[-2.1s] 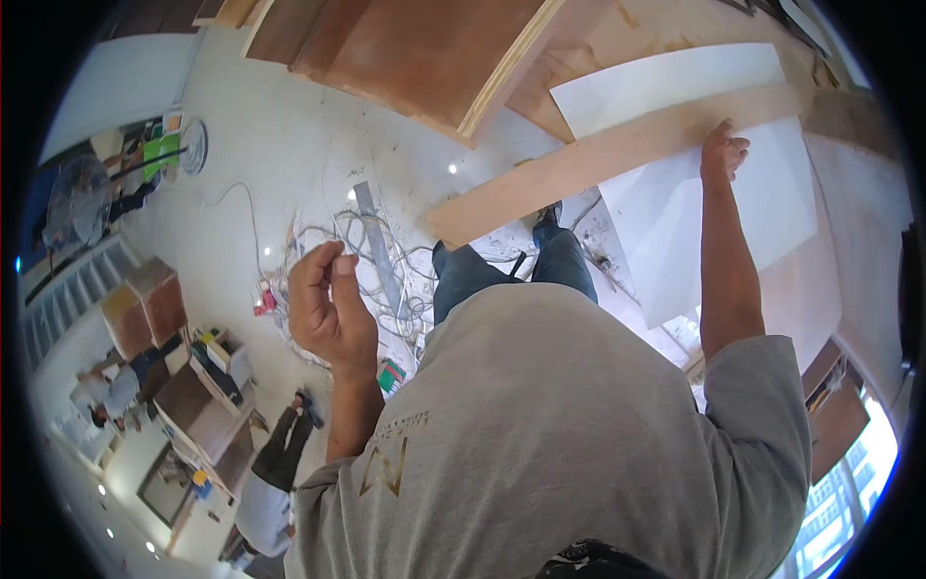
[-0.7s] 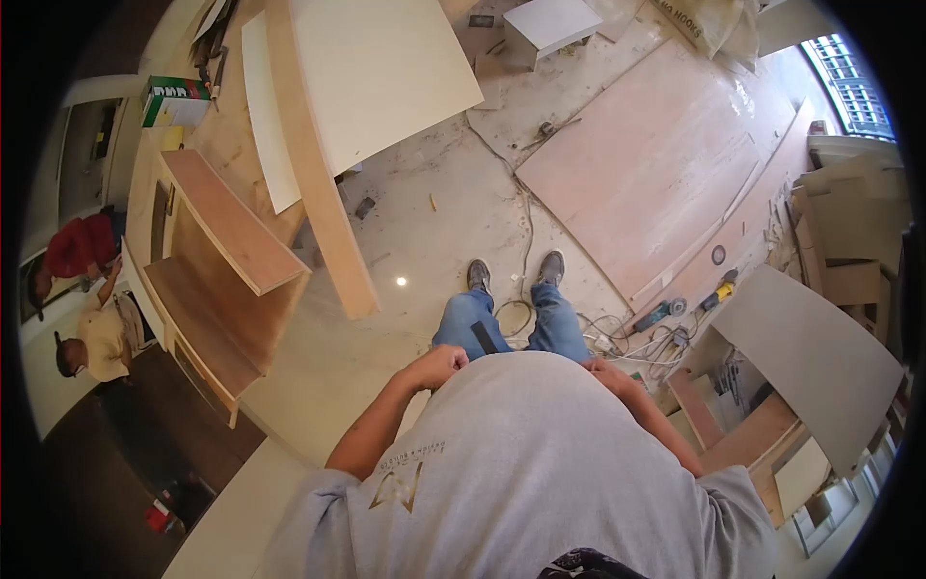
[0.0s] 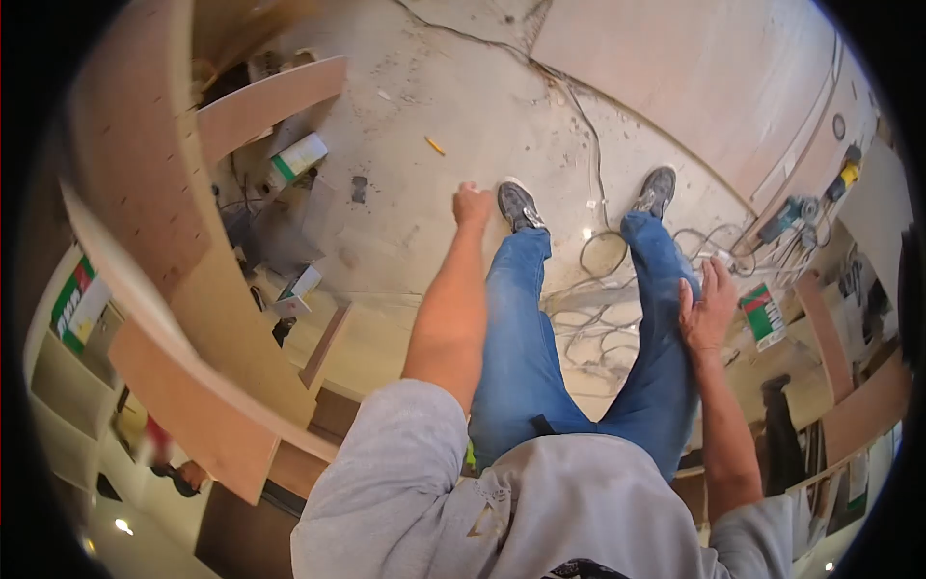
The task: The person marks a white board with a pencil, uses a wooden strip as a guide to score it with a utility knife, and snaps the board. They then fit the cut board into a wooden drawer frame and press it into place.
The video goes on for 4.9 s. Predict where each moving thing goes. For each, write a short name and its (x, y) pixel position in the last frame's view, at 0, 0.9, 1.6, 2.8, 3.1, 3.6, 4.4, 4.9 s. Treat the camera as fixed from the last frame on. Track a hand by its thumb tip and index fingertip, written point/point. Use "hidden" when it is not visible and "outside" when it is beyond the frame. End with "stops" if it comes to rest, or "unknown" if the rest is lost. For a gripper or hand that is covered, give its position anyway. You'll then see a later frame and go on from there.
yellow pencil: (434, 145) hidden (677, 254) hidden hidden hidden hidden hidden
silver utility knife: hidden hidden hidden hidden hidden (215, 439) (223, 414) (221, 431)
left hand: (486, 193)/(471, 184) (457, 155)/(453, 159) (672, 272)/(671, 267) unknown
right hand: (688, 284)/(707, 264) (702, 276)/(726, 253) (658, 322)/(679, 300) (628, 294)/(624, 297) (597, 294)/(634, 279) (570, 336)/(605, 343) (448, 483)/(484, 486) (469, 459)/(499, 451)

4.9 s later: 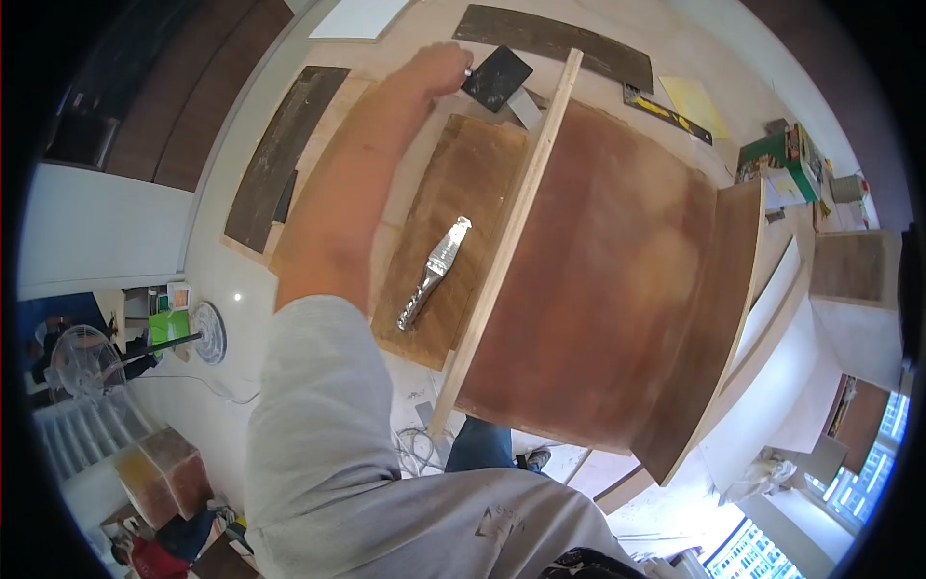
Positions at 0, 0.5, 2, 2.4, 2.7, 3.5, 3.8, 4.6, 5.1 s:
silver utility knife: (469, 71) (446, 9) (687, 470) (746, 421) (787, 351) (782, 315) (782, 315) (790, 302) (798, 273)
long wooden guide strip: (752, 365) (752, 365) (732, 413) (744, 375) (733, 359) (761, 362) (764, 364) (777, 371) (799, 352)
narrow white board piece: (767, 301) (767, 301) (767, 301) (767, 301) (767, 301) (783, 332) (784, 334) (804, 300) (804, 300)
left hand: (452, 72)/(457, 66) (418, 10)/outside (656, 481)/(647, 478) (714, 440)/(712, 428) (763, 367)/(765, 350) (753, 321)/(757, 311) (754, 321)/(757, 310) (768, 317)/(772, 303) (794, 283)/(793, 264)
right hand: (624, 525)/(620, 528) (586, 537)/(583, 533) (739, 446)/(742, 438) (776, 340)/(784, 332) (774, 326)/(783, 323) (772, 323)/(789, 320) (772, 322)/(789, 319) (777, 328)/(786, 318) (775, 329)/(786, 318)

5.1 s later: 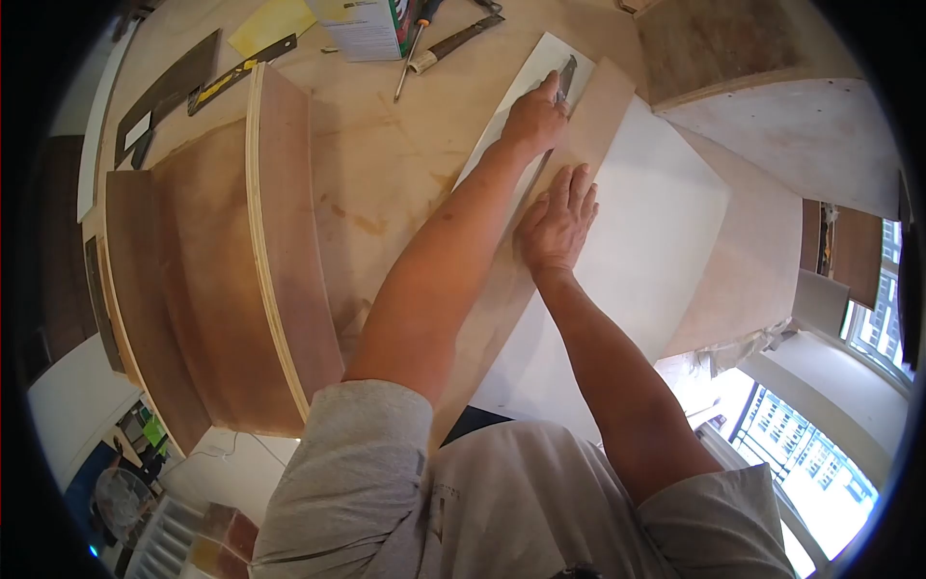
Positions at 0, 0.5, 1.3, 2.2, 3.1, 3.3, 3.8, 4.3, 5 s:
silver utility knife: (564, 84) (588, 77) (589, 73) (587, 82) (517, 202) (491, 250) (457, 309) (425, 339) (496, 240)
left hand: (563, 104)/(553, 76) (580, 105)/(574, 75) (580, 104)/(576, 69) (571, 121)/(571, 86) (501, 254)/(503, 216) (474, 305)/(476, 268) (444, 357)/(443, 320) (423, 376)/(413, 350) (477, 300)/(485, 253)
right hand: (547, 200)/(571, 170) (545, 198)/(571, 170) (545, 198)/(571, 169) (545, 197)/(570, 169) (542, 195)/(567, 168) (544, 196)/(567, 169) (517, 191)/(569, 166) stops

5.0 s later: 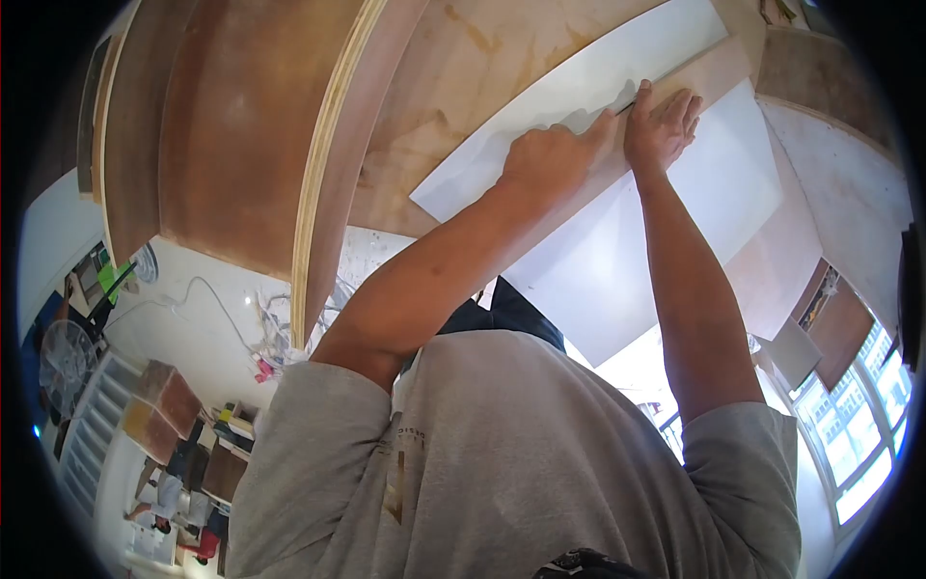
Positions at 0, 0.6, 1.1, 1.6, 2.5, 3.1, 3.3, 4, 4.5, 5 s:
silver utility knife: (621, 110) (527, 182) (461, 239) (458, 262) (512, 196) (434, 263) (491, 209) (505, 200) (440, 260) (682, 58)
left hand: (574, 158)/(601, 118) (482, 241)/(509, 190) (426, 287)/(445, 242) (427, 310)/(441, 266) (469, 249)/(487, 206) (413, 307)/(424, 269) (462, 264)/(470, 219) (467, 254)/(488, 209) (411, 300)/(426, 263) (654, 90)/(662, 62)
right hand: (646, 86)/(687, 92) (644, 87)/(685, 92) (645, 88)/(685, 92) (646, 88)/(684, 94) (649, 87)/(689, 93) (648, 87)/(683, 95) (659, 92)/(683, 95) (649, 87)/(689, 95) (656, 90)/(689, 93) (667, 104)/(695, 101)

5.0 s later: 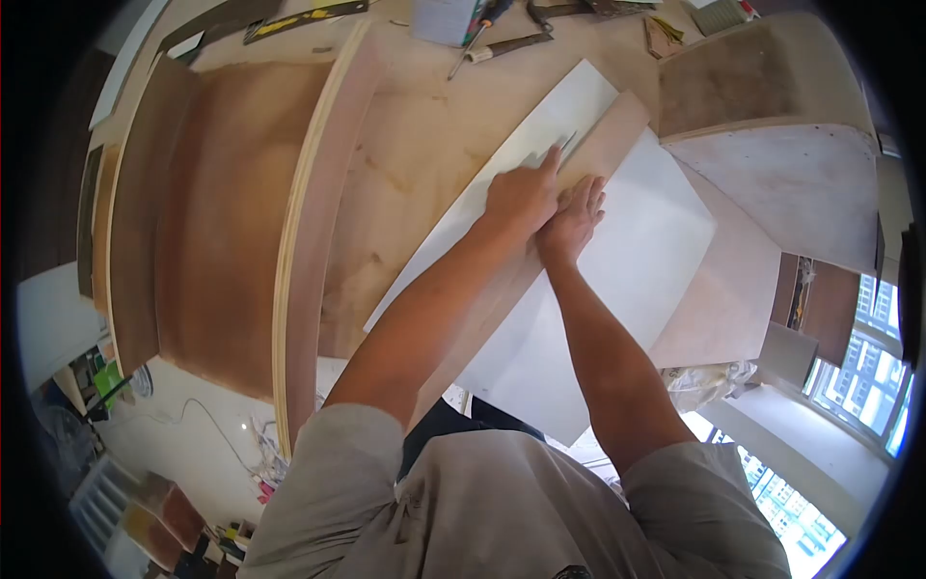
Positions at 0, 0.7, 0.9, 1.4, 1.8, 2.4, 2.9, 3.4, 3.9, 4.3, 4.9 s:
silver utility knife: (564, 145) (617, 95) (617, 95) (619, 95) (593, 129) (610, 94) (619, 96) (618, 96) (617, 97) (618, 97) (574, 150)
left hand: (545, 186)/(549, 156) (602, 117)/(603, 100) (604, 116)/(603, 100) (605, 116)/(606, 101) (574, 160)/(575, 138) (603, 116)/(597, 104) (609, 113)/(605, 102) (608, 112)/(604, 104) (606, 116)/(602, 104) (607, 116)/(603, 107) (554, 186)/(559, 159)

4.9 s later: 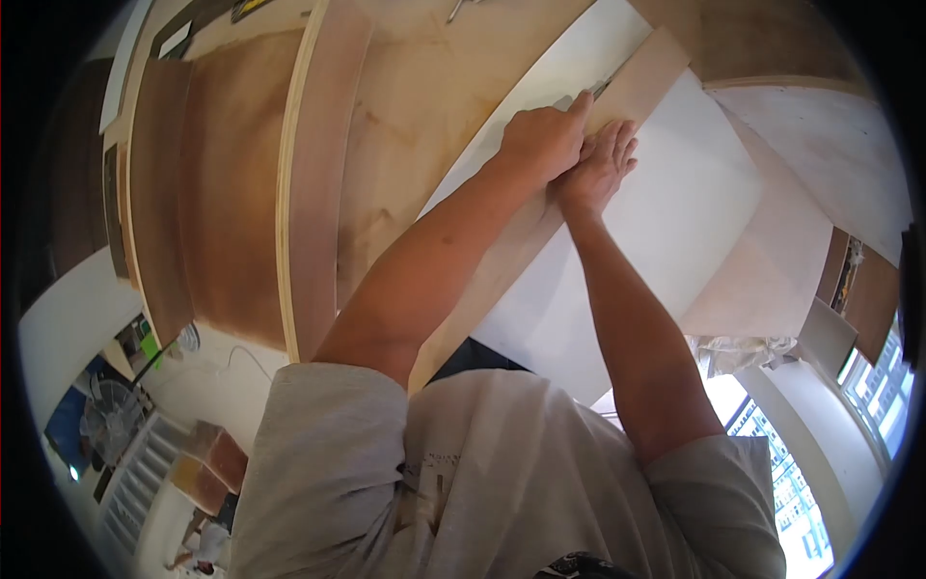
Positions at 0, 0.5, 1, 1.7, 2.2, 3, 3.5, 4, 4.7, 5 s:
silver utility knife: (596, 91) (454, 269) (463, 141) (530, 166) (499, 195) (465, 343) (658, 362) (536, 196) (754, 285) (770, 280)
long wooden guide strip: (530, 229) (530, 229) (530, 229) (530, 229) (530, 229) (530, 229) (530, 229) (530, 229) (553, 186) (526, 181)
narrow white board piece: (518, 104) (518, 104) (489, 169) (536, 165) (520, 201) (697, 241) (709, 377) (784, 288) (792, 306) (792, 306)
left hand: (574, 132)/(579, 102) (436, 315)/(437, 279) (441, 177)/(433, 168) (508, 199)/(494, 188) (468, 236)/(469, 223) (475, 361)/(465, 343) (640, 387)/(618, 367) (547, 237)/(537, 233) (628, 282)/(623, 237) (537, 261)/(522, 208)
right hand: (589, 140)/(620, 123) (590, 139)/(616, 121) (594, 141)/(616, 123) (596, 143)/(621, 125) (595, 140)/(621, 124) (629, 206)/(633, 178) (746, 327)/(732, 303) (790, 278)/(797, 276) (742, 281)/(743, 278) (734, 274)/(749, 278)

